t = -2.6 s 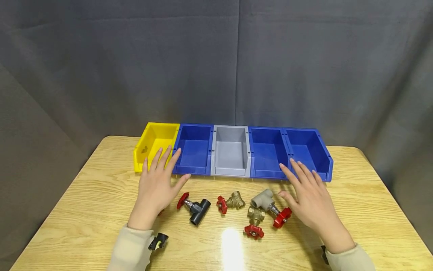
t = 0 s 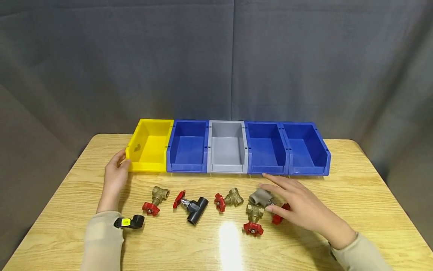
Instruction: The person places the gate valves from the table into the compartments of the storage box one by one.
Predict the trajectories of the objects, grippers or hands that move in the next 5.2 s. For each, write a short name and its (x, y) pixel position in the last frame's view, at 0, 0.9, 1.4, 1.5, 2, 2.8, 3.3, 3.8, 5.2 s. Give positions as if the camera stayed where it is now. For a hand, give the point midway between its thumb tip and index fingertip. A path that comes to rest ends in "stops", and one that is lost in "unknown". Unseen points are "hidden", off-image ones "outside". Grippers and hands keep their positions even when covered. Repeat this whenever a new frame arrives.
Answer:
gray plastic valve with red handwheel: (267, 203) (267, 203) (267, 204) (267, 204) (266, 207) (267, 199) (277, 194) (288, 186) (309, 165)
right hand: (261, 193) (258, 207) (260, 210) (260, 209) (263, 205) (262, 198) (270, 190) (280, 184) (299, 167)

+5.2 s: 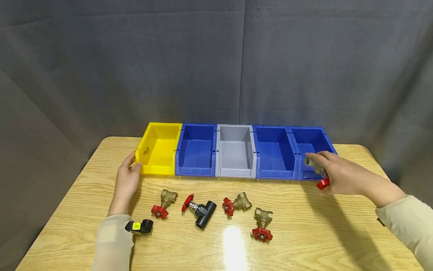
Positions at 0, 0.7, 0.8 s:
gray plastic valve with red handwheel: (318, 170) (316, 158) (315, 157)
right hand: (308, 171) (305, 160) (305, 159)

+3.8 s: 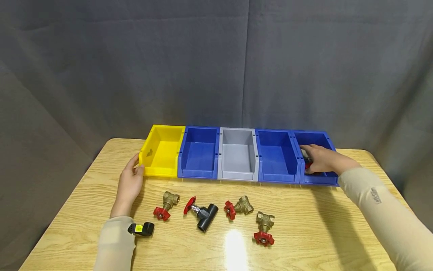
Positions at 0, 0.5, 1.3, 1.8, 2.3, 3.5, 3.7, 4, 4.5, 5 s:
right hand: (298, 158) (299, 158) (303, 164) (300, 177) (280, 199) (258, 230) (258, 232) (258, 233) (256, 232) (258, 229)

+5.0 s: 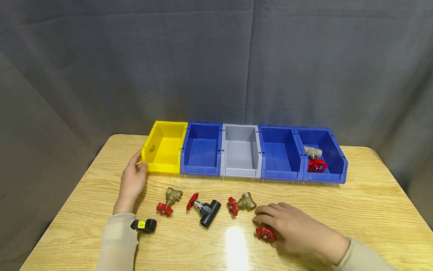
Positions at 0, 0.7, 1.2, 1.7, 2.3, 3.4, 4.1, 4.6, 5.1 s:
brass gate valve with red handwheel: (266, 227) (266, 226) (268, 229) (273, 225) (282, 216) (289, 189) (286, 172) (282, 163) (280, 159)
right hand: (260, 225) (264, 218) (265, 223) (270, 220) (278, 211) (284, 187) (281, 172) (279, 165) (277, 159)

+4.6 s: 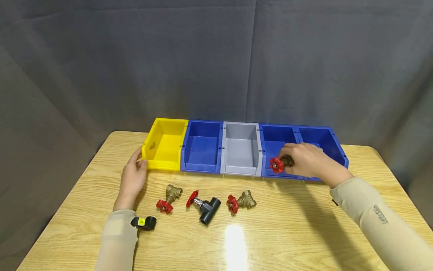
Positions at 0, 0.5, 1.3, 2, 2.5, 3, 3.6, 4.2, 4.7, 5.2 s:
brass gate valve with red handwheel: (283, 162) (280, 157) (275, 156) (276, 159) stops
right hand: (279, 163) (278, 158) (273, 156) (277, 159) (275, 158) (274, 157) (276, 158) (279, 165) (284, 169) (295, 165)

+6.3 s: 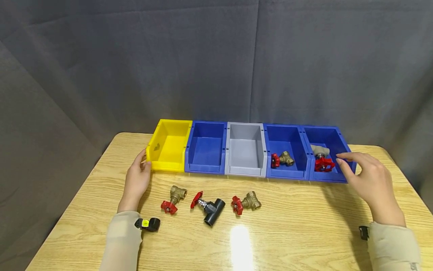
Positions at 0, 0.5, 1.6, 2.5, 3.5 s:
right hand: (332, 157) (347, 154) (346, 160) stops

